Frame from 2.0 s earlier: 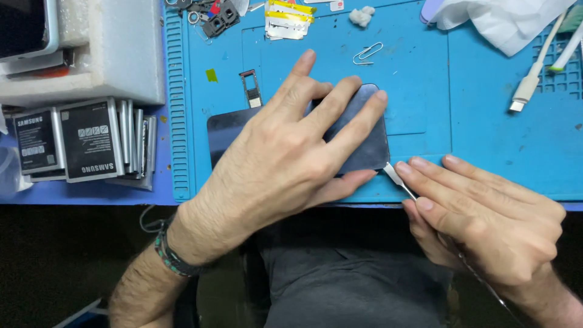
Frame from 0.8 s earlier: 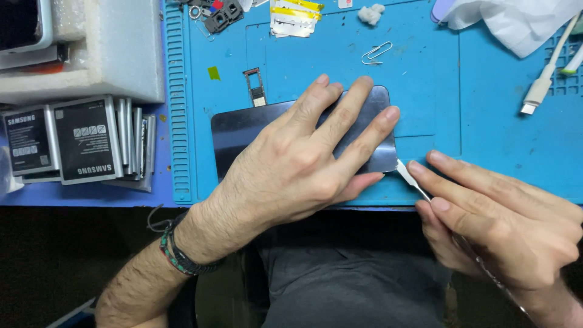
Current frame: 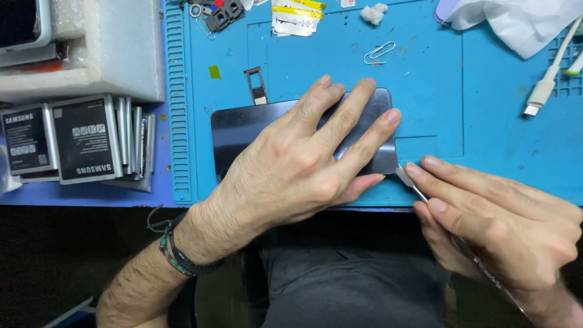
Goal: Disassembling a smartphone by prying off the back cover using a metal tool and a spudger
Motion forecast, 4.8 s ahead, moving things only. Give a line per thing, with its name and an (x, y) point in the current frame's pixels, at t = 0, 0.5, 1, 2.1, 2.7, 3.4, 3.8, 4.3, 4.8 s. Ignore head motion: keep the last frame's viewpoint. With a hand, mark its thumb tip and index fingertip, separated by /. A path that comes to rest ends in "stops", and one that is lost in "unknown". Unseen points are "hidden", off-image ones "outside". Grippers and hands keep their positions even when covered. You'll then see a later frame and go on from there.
metal pry spatula: (457, 241) (454, 233) (487, 223) (438, 230) (460, 219) (450, 240) (436, 229) (466, 235) (444, 233)
dark blue phone back cover: (304, 138) (306, 138) (304, 139) (305, 152) (302, 155) stops
smartphone body: (304, 140) (306, 139) (304, 141) (305, 153) (302, 158) stops
left hand: (386, 174)/(393, 114) (389, 172)/(394, 113) (386, 172)/(391, 116) (384, 208)/(385, 128) (379, 204)/(378, 133) (378, 204)/(377, 132) (381, 208)/(378, 132) (377, 207)/(375, 133) (379, 204)/(378, 134)
right hand: (415, 208)/(426, 198) (415, 197)/(428, 190) (447, 190)/(468, 180) (425, 238)/(420, 206) (448, 224)/(448, 197) (427, 230)/(430, 214) (412, 225)/(414, 205) (440, 224)/(446, 208) (412, 215)/(418, 192)

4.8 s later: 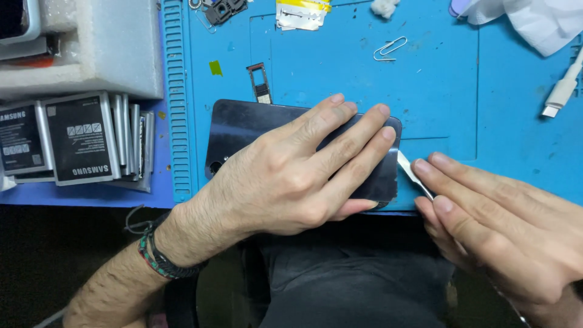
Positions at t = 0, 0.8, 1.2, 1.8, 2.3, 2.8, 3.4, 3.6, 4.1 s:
metal pry spatula: (455, 237) (458, 237) (450, 232) (460, 247) (442, 240) (453, 252) (455, 250) (476, 234) (461, 252)
dark blue phone back cover: (303, 151) (303, 151) (304, 150) (294, 155) (294, 168) (291, 171) stops
smartphone body: (302, 154) (302, 155) (303, 155) (292, 160) (294, 168) (297, 174) stops
left hand: (386, 205)/(387, 132) (383, 199)/(387, 134) (384, 199)/(387, 134) (373, 206)/(378, 142) (373, 239)/(389, 167) (370, 178)/(401, 149) (368, 179)/(384, 147) (365, 172)/(383, 147) (365, 164)/(381, 147)
right hand: (420, 217)/(429, 194) (417, 211)/(426, 190) (415, 207)/(424, 189) (430, 234)/(435, 206) (414, 227)/(415, 209) (412, 226)/(415, 212) (415, 222)/(420, 209) (448, 215)/(458, 201) (419, 214)/(431, 208)

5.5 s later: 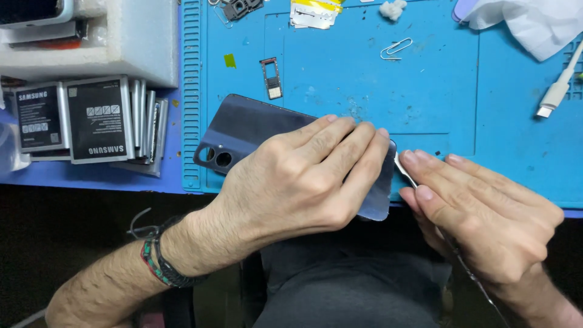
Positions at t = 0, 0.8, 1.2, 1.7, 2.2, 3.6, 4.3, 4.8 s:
metal pry spatula: (446, 239) (459, 243) (448, 239) (475, 246) (451, 241) (460, 246) (482, 255) (480, 257)
dark blue phone back cover: (295, 157) (297, 156) (296, 157) (296, 155) (295, 157) (297, 137) (349, 87) (331, 83)
left hand: (370, 144)/(377, 134) (369, 138)/(376, 136) (369, 141)/(374, 138) (367, 141)/(374, 141) (368, 141)/(372, 140) (341, 155)/(342, 158) (385, 139)/(375, 100) (373, 72)/(388, 34)
right hand: (409, 193)/(415, 181) (421, 209)/(430, 201) (410, 190)/(416, 193) (427, 200)/(444, 205) (408, 193)/(417, 188) (403, 189)/(416, 188) (424, 189)/(440, 193) (402, 194)/(416, 192)

